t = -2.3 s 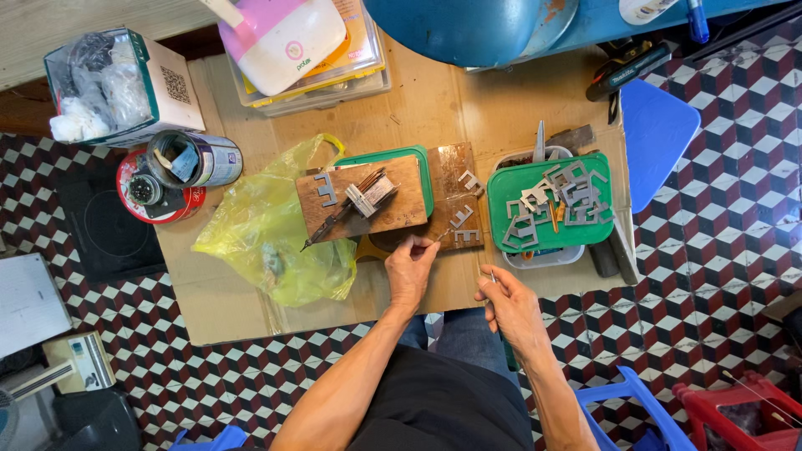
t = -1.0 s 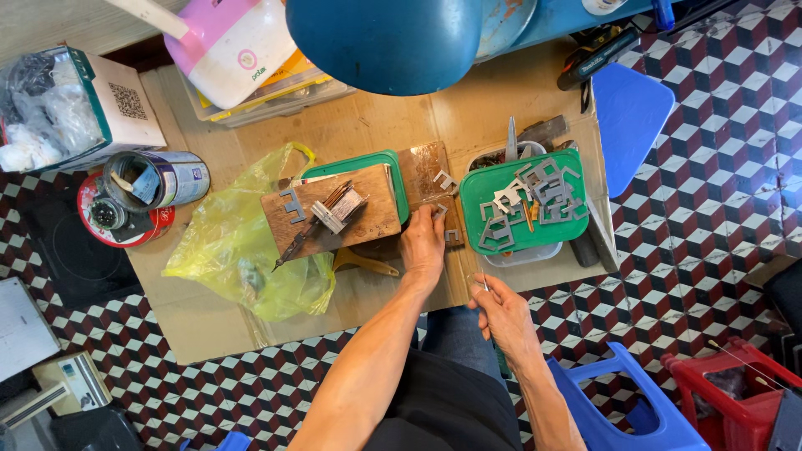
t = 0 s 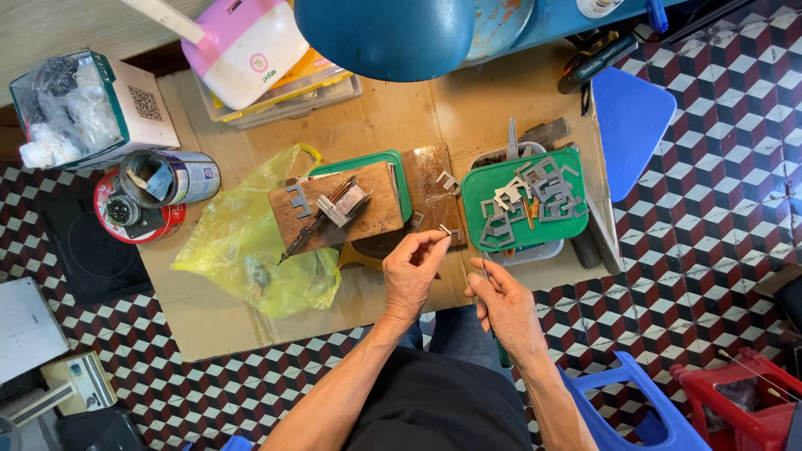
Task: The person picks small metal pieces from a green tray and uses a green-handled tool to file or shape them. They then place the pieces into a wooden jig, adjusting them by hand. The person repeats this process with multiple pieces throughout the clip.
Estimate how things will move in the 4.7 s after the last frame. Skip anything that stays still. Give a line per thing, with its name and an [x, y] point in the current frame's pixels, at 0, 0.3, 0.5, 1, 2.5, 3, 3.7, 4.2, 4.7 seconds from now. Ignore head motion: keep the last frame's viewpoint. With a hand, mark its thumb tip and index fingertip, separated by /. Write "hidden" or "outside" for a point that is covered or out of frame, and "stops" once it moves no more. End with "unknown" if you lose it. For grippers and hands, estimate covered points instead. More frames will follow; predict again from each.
green-handled utility knife: [495, 321] [496, 327] [497, 331] [502, 345] [441, 286] [438, 232] [439, 231] [456, 209] [442, 218]
E-shaped metal plate: [445, 231] [440, 222] [431, 223] [413, 226] [401, 224] [399, 187] [402, 170] [405, 146] [404, 105]
left hand: [446, 241]/[443, 236] [441, 233]/[440, 229] [444, 205]/[443, 204] [420, 239]/[403, 235] [393, 238]/[399, 212] [393, 202]/[403, 173] [394, 185]/[404, 156] [405, 169]/[411, 136] [404, 128]/[402, 96]
right hand: [474, 278]/[474, 259] [474, 285]/[473, 268] [474, 290]/[474, 274] [477, 295]/[477, 279] [416, 235]/[412, 232] [406, 207]/[408, 197] [408, 189]/[408, 184] [419, 182]/[419, 167] [428, 142]/[411, 108]

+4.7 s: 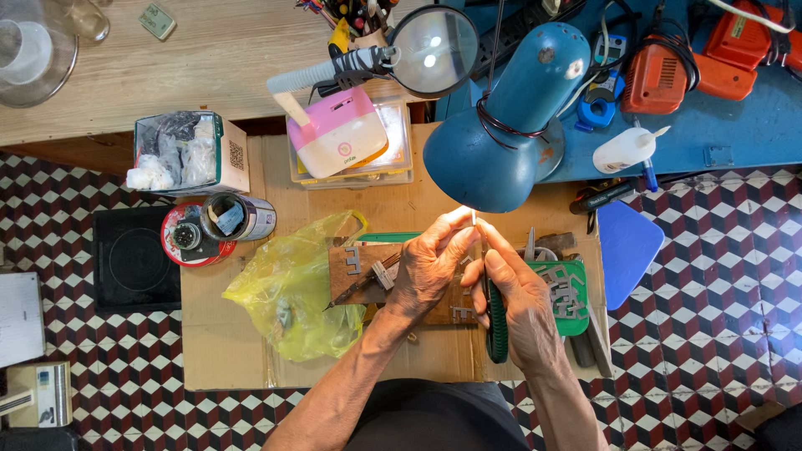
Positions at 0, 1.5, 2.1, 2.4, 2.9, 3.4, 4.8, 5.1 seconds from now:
green-handled utility knife: [494, 307] [499, 302] [501, 305] [502, 307] [510, 333] [489, 390] [617, 293] [607, 295]
E-shaped metal plate: [474, 218] hidden hidden hidden [453, 306] [449, 309] hidden hidden
left hand: [472, 234]/[472, 210] [476, 227]/[476, 210] [478, 230]/[478, 212] [479, 231]/[479, 213] [456, 310]/[456, 309] [446, 317]/[448, 308] [533, 296]/[520, 283] [513, 279]/[505, 270]
right hand: [496, 254]/[480, 223] [498, 252]/[485, 224] [500, 255]/[488, 223] [499, 257]/[487, 224] [506, 283]/[491, 267] [467, 375]/[473, 350] [580, 308]/[594, 297] [586, 297]/[586, 296]

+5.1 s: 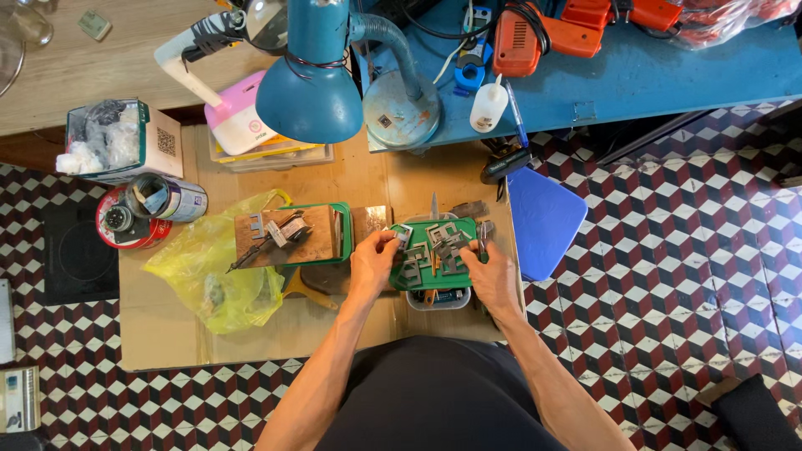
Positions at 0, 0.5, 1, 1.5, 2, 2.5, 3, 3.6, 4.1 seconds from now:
green-handled utility knife: [484, 251] [486, 267] [474, 273] [481, 249] [500, 264] [487, 269] [425, 295] [330, 290] [321, 256]
E-shaped metal plate: hidden [449, 252] [441, 251] [398, 249] [396, 257] [397, 251] [410, 235] [332, 231] [303, 202]
left hand: [397, 240]/[394, 235] [392, 240]/[390, 229] [426, 242]/[433, 251] [386, 247]/[394, 246] [384, 257]/[392, 256] [387, 253]/[395, 252] [390, 259]/[405, 241] [303, 237]/[323, 216] [273, 207]/[297, 194]
right hand: [464, 253]/[468, 254] [467, 247]/[466, 243] [454, 253]/[448, 256] [463, 240]/[477, 237] [480, 238]/[479, 250] [472, 260]/[476, 266] [414, 254]/[406, 262] [334, 244]/[322, 251] [329, 200]/[327, 198]

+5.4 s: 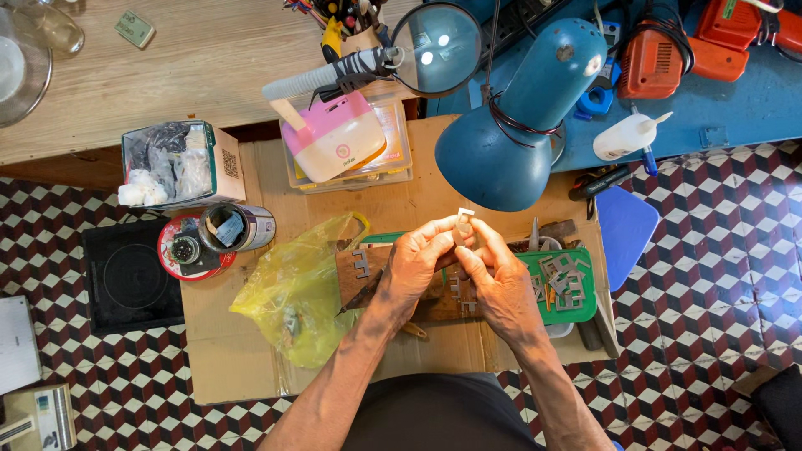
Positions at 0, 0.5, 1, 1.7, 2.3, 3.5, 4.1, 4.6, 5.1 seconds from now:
green-handled utility knife: hidden hidden hidden [615, 385] [618, 330] [582, 304] [606, 305] [604, 352] [601, 353]
left hand: [450, 232]/[466, 220] [450, 232]/[465, 218] [455, 239]/[468, 227] [593, 324]/[606, 293] [555, 328]/[574, 307] [551, 323]/[563, 315] [544, 323]/[554, 310] [551, 305]/[552, 287] [565, 297]/[558, 290]
right hand: [460, 254]/[470, 220] [469, 241]/[470, 213] [466, 255]/[477, 218] [626, 337]/[614, 345] [608, 311]/[603, 324] [573, 301]/[580, 308] [590, 290]/[593, 296] [604, 307]/[599, 312] [604, 316]/[599, 314]

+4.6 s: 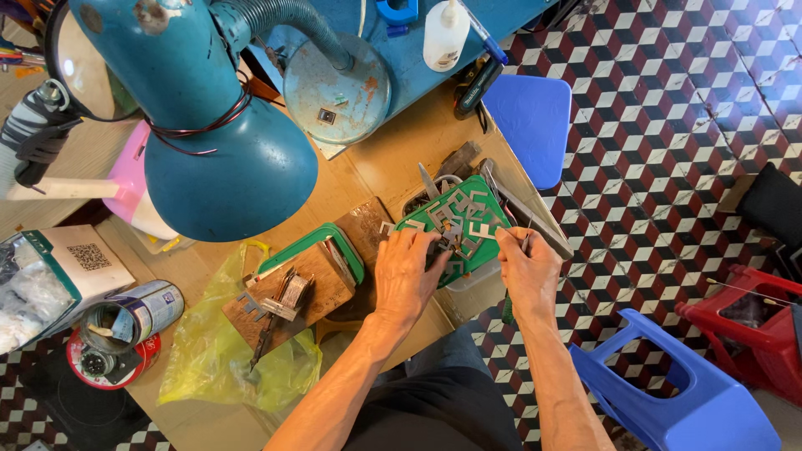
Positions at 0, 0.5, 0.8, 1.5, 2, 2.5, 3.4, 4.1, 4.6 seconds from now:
green-handled utility knife: [516, 278] [518, 279] [503, 256] [497, 278] [455, 266] [390, 275] [394, 318] [433, 339] [440, 323]
E-shaped metal plate: hidden [455, 234] [463, 230] [453, 232] [392, 244] [342, 256] [330, 278] [379, 288] [380, 278]
E-shaped metal plate: hidden hidden hidden [479, 227] [421, 254] [373, 266] [357, 290] [395, 307] [407, 294]
left hand: [446, 256]/[437, 238] [460, 240]/[449, 236] [463, 241]/[455, 236] [439, 233]/[454, 235] [367, 249]/[385, 257] [314, 250]/[342, 259] [304, 279]/[328, 275] [370, 274]/[381, 288] [362, 273]/[381, 279]
right hand: [501, 233]/[500, 239] [506, 241]/[505, 239] [478, 231]/[478, 220] [491, 221]/[490, 219] [423, 246]/[417, 236] [364, 271]/[363, 262] [348, 270]/[348, 277] [390, 289]/[390, 299] [400, 272]/[400, 285]

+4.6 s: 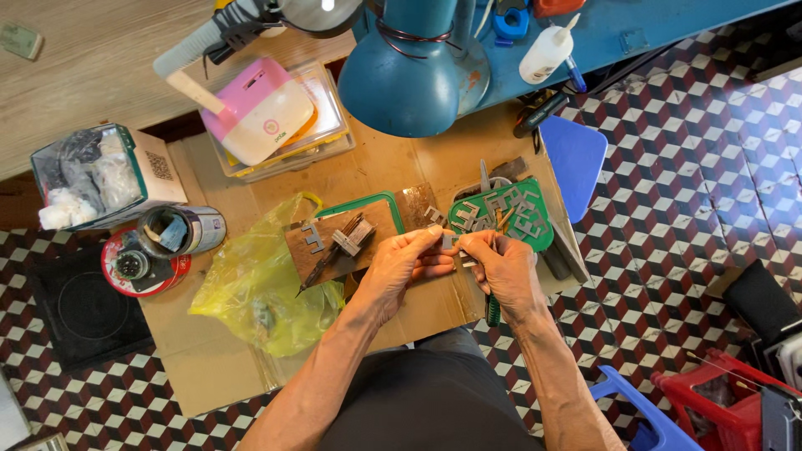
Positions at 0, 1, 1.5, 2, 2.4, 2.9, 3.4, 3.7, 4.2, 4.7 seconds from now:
green-handled utility knife: [494, 291] [552, 280] [425, 253] [451, 319] [430, 251] [415, 257] [420, 258] [417, 259] [425, 270] [438, 268]
E-shaped metal plate: [447, 241] [351, 239] [343, 241] [390, 207] [403, 210] [399, 209] [405, 211] stops
E-shaped metal plate: [467, 259] [530, 228] [387, 245] hidden hidden hidden hidden hidden hidden hidden
left hand: [434, 231]/[445, 243] [331, 242]/[346, 233] [327, 241]/[340, 232] [368, 210]/[385, 202] [386, 212]/[401, 199] [387, 213]/[399, 199] [389, 215]/[402, 200] [389, 219]/[401, 205] stops
right hand: [468, 238]/[462, 251] [538, 223]/[536, 228] [386, 228]/[399, 233] [440, 256]/[432, 257] [421, 238]/[435, 208] [402, 230]/[419, 197] [413, 226]/[416, 201] [408, 230]/[415, 201] [406, 231]/[416, 204] [421, 224]/[414, 208]

